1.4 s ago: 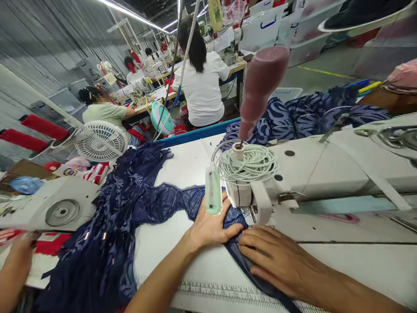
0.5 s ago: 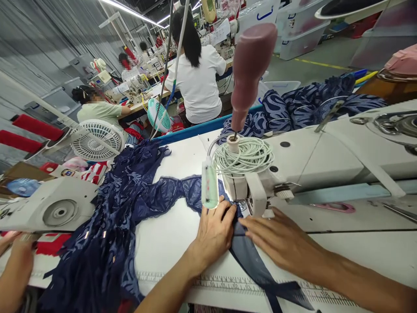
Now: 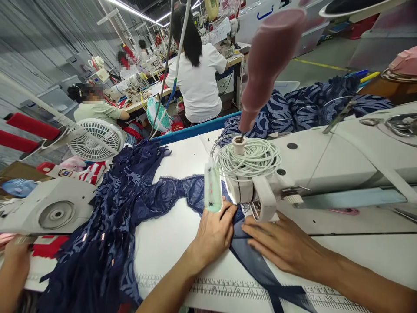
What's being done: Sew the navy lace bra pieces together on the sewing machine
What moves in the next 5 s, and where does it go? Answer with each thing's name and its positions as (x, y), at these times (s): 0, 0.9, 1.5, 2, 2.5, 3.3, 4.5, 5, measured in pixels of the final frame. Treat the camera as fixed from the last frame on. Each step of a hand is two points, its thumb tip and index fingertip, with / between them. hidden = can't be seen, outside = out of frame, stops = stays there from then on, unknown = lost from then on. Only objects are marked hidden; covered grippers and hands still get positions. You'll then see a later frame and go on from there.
navy lace bra: (228, 216) (221, 214) (203, 218) (154, 282) outside (257, 262) (257, 269) (258, 270)
left hand: (228, 221)/(238, 211) (222, 221)/(233, 209) (190, 210)/(186, 213) outside/(175, 295) outside (191, 240)/(182, 240) (203, 257)/(197, 247) (196, 250)/(193, 249)
right hand: (254, 239)/(243, 232) (248, 260)/(237, 248) (251, 278)/(241, 276) outside/(224, 297) outside (291, 246)/(286, 240) unknown

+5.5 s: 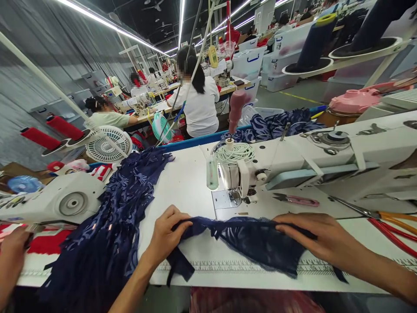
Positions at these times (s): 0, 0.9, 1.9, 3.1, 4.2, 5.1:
navy lace bra: (241, 237) (241, 222) (244, 231) (262, 299) (232, 253) (202, 238)
pink thread snips: (298, 200) (298, 200) (298, 200) (298, 200) (262, 232) (231, 230)
left hand: (187, 221)/(190, 218) (250, 269)/(241, 231) (262, 269)/(250, 236) (192, 276)/(204, 266) (226, 233)/(230, 234) (208, 263)/(215, 253)

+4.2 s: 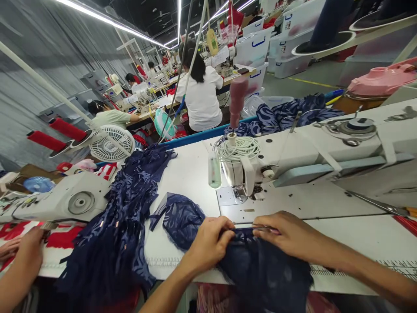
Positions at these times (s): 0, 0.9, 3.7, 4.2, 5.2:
navy lace bra: (238, 252) (206, 237) (223, 229) stops
pink thread snips: (270, 230) (236, 228) hidden hidden hidden
left hand: (231, 231)/(236, 232) (212, 263)/(220, 252) (231, 210)/(233, 205) (231, 207)/(234, 204) (238, 216)/(241, 207)
right hand: (255, 231)/(265, 239) (242, 213)/(223, 206) (264, 217)/(239, 214) (264, 217)/(235, 205) (263, 220)/(241, 220)

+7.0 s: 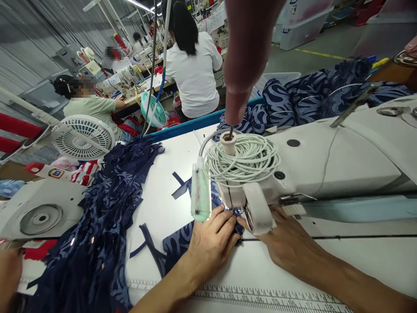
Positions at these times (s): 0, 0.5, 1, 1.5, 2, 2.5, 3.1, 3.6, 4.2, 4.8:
navy lace bra: (192, 230) (189, 225) (181, 210) (184, 220) (192, 259) (240, 265) (235, 265) stops
pink thread snips: hidden hidden hidden hidden (260, 244) (285, 251) (237, 240) (234, 238) (231, 242) (227, 240)
left hand: (236, 233)/(239, 216) (228, 223)/(235, 216) (222, 213)/(228, 207) (215, 231)/(217, 218) (209, 216)/(205, 217) (229, 238)/(226, 234) (229, 237)/(226, 236) (229, 237)/(227, 237) (224, 236)/(218, 235) (219, 240)/(215, 239)

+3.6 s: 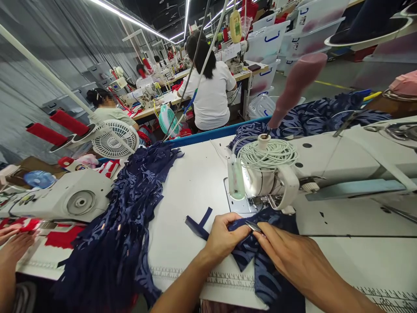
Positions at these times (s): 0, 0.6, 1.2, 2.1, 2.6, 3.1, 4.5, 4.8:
pink thread snips: (257, 229) (255, 231) (251, 230) (259, 227) (259, 226) (259, 226) (256, 227) (266, 220)
left hand: (253, 227)/(249, 229) (246, 229)/(241, 228) (242, 232)/(238, 230) (252, 223)/(246, 224) (252, 224)/(246, 225) (253, 224)/(246, 226) (247, 216)/(243, 228) (249, 220)/(246, 226)
right hand: (260, 236)/(258, 231) (258, 237)/(258, 238) (253, 234)/(259, 243) (262, 233)/(260, 232) (261, 232)/(260, 232) (262, 232)/(260, 232) (258, 232)/(256, 229) (267, 226)/(265, 222)

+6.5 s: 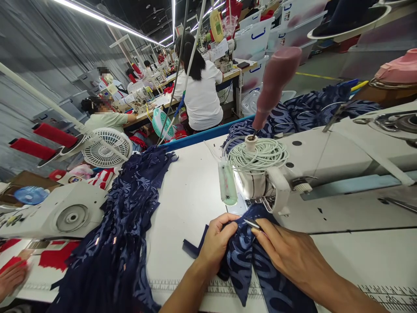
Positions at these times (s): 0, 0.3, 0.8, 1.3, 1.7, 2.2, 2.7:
left hand: (242, 222)/(245, 221) (241, 222)/(244, 220) (242, 223)/(245, 221) (241, 223)/(245, 222) (242, 219)/(244, 231) (241, 220)/(247, 227) (242, 220)/(248, 226)

